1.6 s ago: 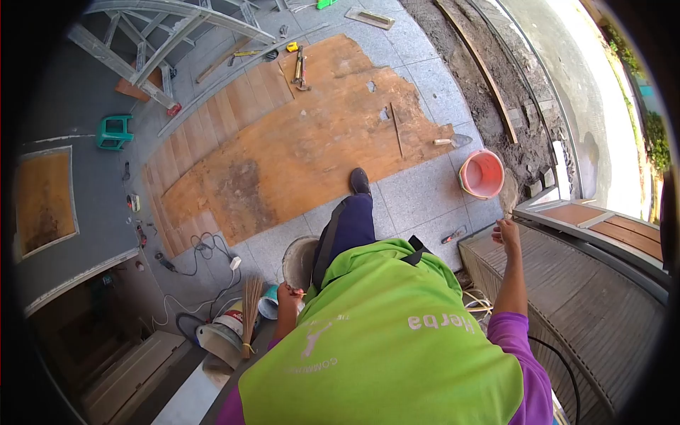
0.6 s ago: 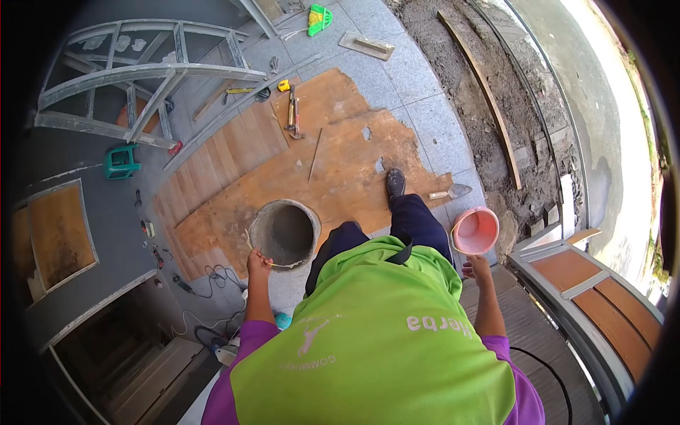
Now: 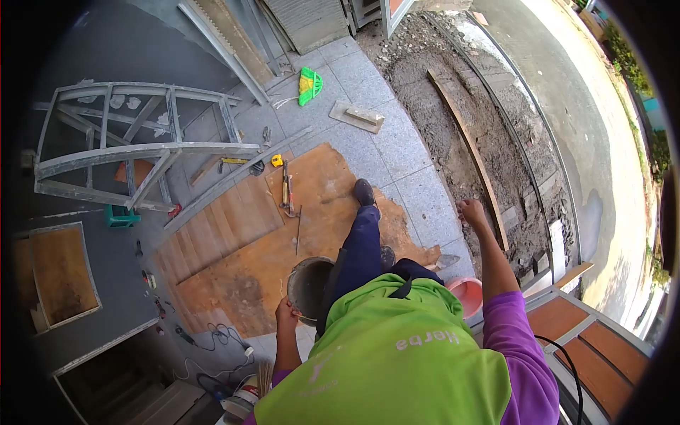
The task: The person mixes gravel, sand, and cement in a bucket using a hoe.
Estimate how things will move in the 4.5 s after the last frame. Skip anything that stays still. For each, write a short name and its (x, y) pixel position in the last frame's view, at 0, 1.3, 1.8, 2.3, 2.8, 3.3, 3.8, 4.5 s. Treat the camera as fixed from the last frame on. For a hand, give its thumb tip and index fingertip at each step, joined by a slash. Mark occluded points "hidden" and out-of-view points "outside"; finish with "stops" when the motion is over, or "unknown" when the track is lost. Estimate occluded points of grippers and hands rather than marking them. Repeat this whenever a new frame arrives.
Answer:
grey bucket with yellow wire handle: (312, 289) (396, 19) outside outside outside outside outside outside
left hand: (286, 295)/(287, 304) outside/(383, 3) outside outside outside outside outside outside
right hand: (458, 202)/(458, 207) (424, 63)/(420, 58) (450, 33)/(452, 35) outside outside outside outside outside

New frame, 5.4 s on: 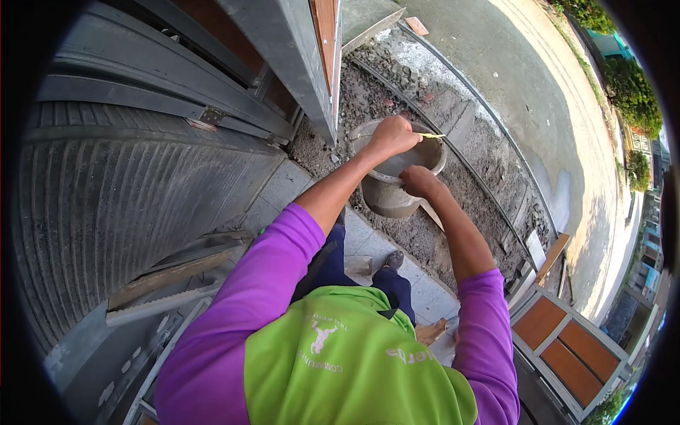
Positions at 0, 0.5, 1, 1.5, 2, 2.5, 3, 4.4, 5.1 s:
grey bucket with yellow wire handle: (396, 168) (384, 166) (395, 193) (413, 172) (408, 200) (413, 215) (453, 271) (519, 330) (528, 334)
left hand: (419, 140)/(405, 141) (412, 161)/(400, 162) (426, 182)/(416, 181) (441, 180)/(430, 176) (436, 209)/(423, 205) (429, 215)/(416, 212) (462, 295)/(455, 285) (525, 329)/(521, 323) (538, 331)/(533, 328)
right hand: (408, 183)/(405, 183) (398, 200)/(396, 201) (398, 221)/(400, 218) (405, 205)/(404, 204) (397, 241)/(396, 241) (393, 238)/(392, 237) (424, 294)/(423, 293) (407, 384)/(408, 382) (488, 363)/(494, 361)

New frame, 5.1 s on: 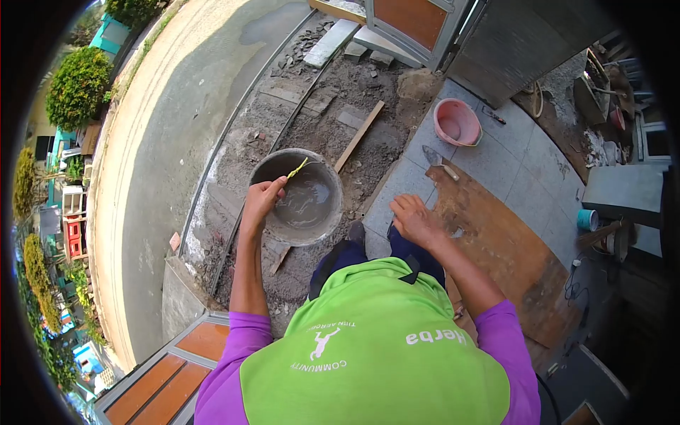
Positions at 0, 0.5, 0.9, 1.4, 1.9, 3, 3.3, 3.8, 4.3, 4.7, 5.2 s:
grey bucket with yellow wire handle: (295, 197) (377, 147) (392, 137) (414, 154) (512, 163) (619, 175) (626, 157) (627, 131) (620, 105) (620, 94) (620, 89)
left hand: (283, 176)/(281, 194) (368, 123)/(361, 143) (402, 167)/(404, 160) (406, 194)/(404, 190) (521, 195)/(512, 188) (637, 189)/(632, 186) (642, 171)/(638, 167) (641, 138)/(636, 135) (635, 109)/(630, 107) (632, 98)/(627, 96) (630, 93)/(627, 90)
right hand: (398, 218)/(394, 206) (412, 186)/(412, 183) (417, 177)/(418, 177) (422, 186)/(423, 187) (501, 201)/(501, 201) (608, 206)/(608, 207) (618, 186)/(618, 188) (623, 157)/(623, 158) (621, 131)/(621, 131) (621, 117)/(621, 118) (619, 108)/(620, 109)

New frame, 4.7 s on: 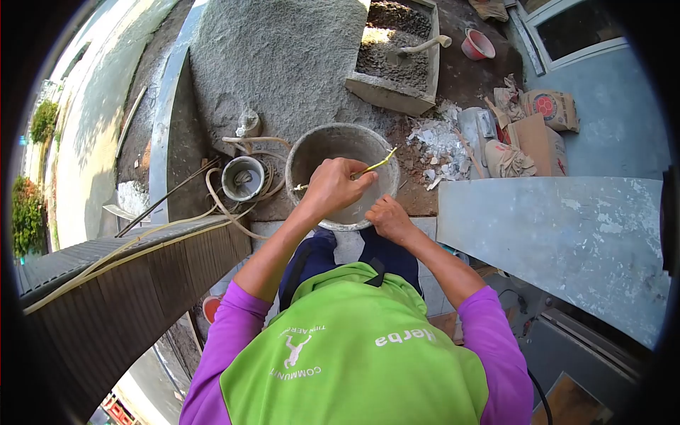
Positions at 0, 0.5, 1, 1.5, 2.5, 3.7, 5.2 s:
grey bucket with yellow wire handle: (342, 176) (370, 111) (399, 66) (416, 54) (452, 62) (415, 54) (271, 86)
left hand: (373, 176)/(363, 170) (402, 102)/(390, 101) (429, 61)/(423, 61) (432, 38)/(429, 38) (470, 60)/(468, 58) (428, 42)/(426, 44) (49, 230)/(38, 220)
right hand: (376, 218)/(376, 222) (389, 161)/(390, 164) (407, 113)/(405, 112) (415, 72)/(411, 67) (465, 95)/(463, 95) (419, 69)/(417, 66) (297, 75)/(297, 65)

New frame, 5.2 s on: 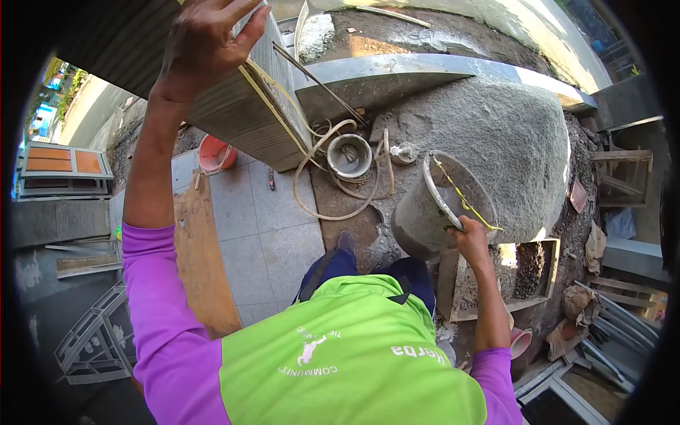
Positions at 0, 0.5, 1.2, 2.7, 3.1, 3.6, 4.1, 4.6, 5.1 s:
grey bucket with yellow wire handle: (441, 206) (361, 85) (351, 35) (369, 8) (409, 83) (464, 286) (441, 355) (437, 318) (409, 289)
left hand: (258, 9)/outside outside outside outside outside outside (407, 160)/(403, 152) (451, 309)/(430, 300) (395, 287)/(398, 277)
right hand: (452, 231)/(462, 228) (363, 80)/(367, 74) (356, 6)/(361, 11) outside/(398, 4) (441, 67)/(444, 76) (491, 309)/(489, 314) (458, 375)/(455, 378) (430, 323)/(432, 327) (445, 317)/(457, 321)

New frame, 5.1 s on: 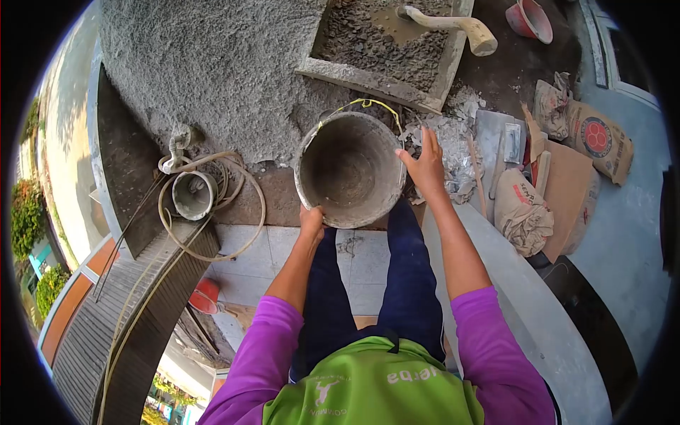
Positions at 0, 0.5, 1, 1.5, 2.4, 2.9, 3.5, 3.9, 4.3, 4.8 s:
grey bucket with yellow wire handle: (350, 170) (371, 141) (371, 143) (372, 146) stops
hoe with wooden handle: (441, 22) (441, 22) (441, 22) (441, 22) (441, 22) (441, 22) (425, 50) outside (414, 52) outside
left hand: (323, 209)/(315, 194) (347, 173)/(341, 160) (350, 172)/(349, 167) (348, 176)/(336, 167) (288, 201)/(298, 210) (499, 47)/(468, 49) (467, 124)/(451, 114) (488, 78)/(473, 69) (430, 95)/(416, 92) (483, 58)/(473, 52)
right hand: (402, 151)/(425, 128) (409, 115)/(419, 103) (398, 110)/(398, 107) (363, 197)/(367, 186) (510, 165)/(507, 163) (497, 81)/(489, 84) (406, 27)/(410, 33) outside (400, 30)/(402, 35) outside

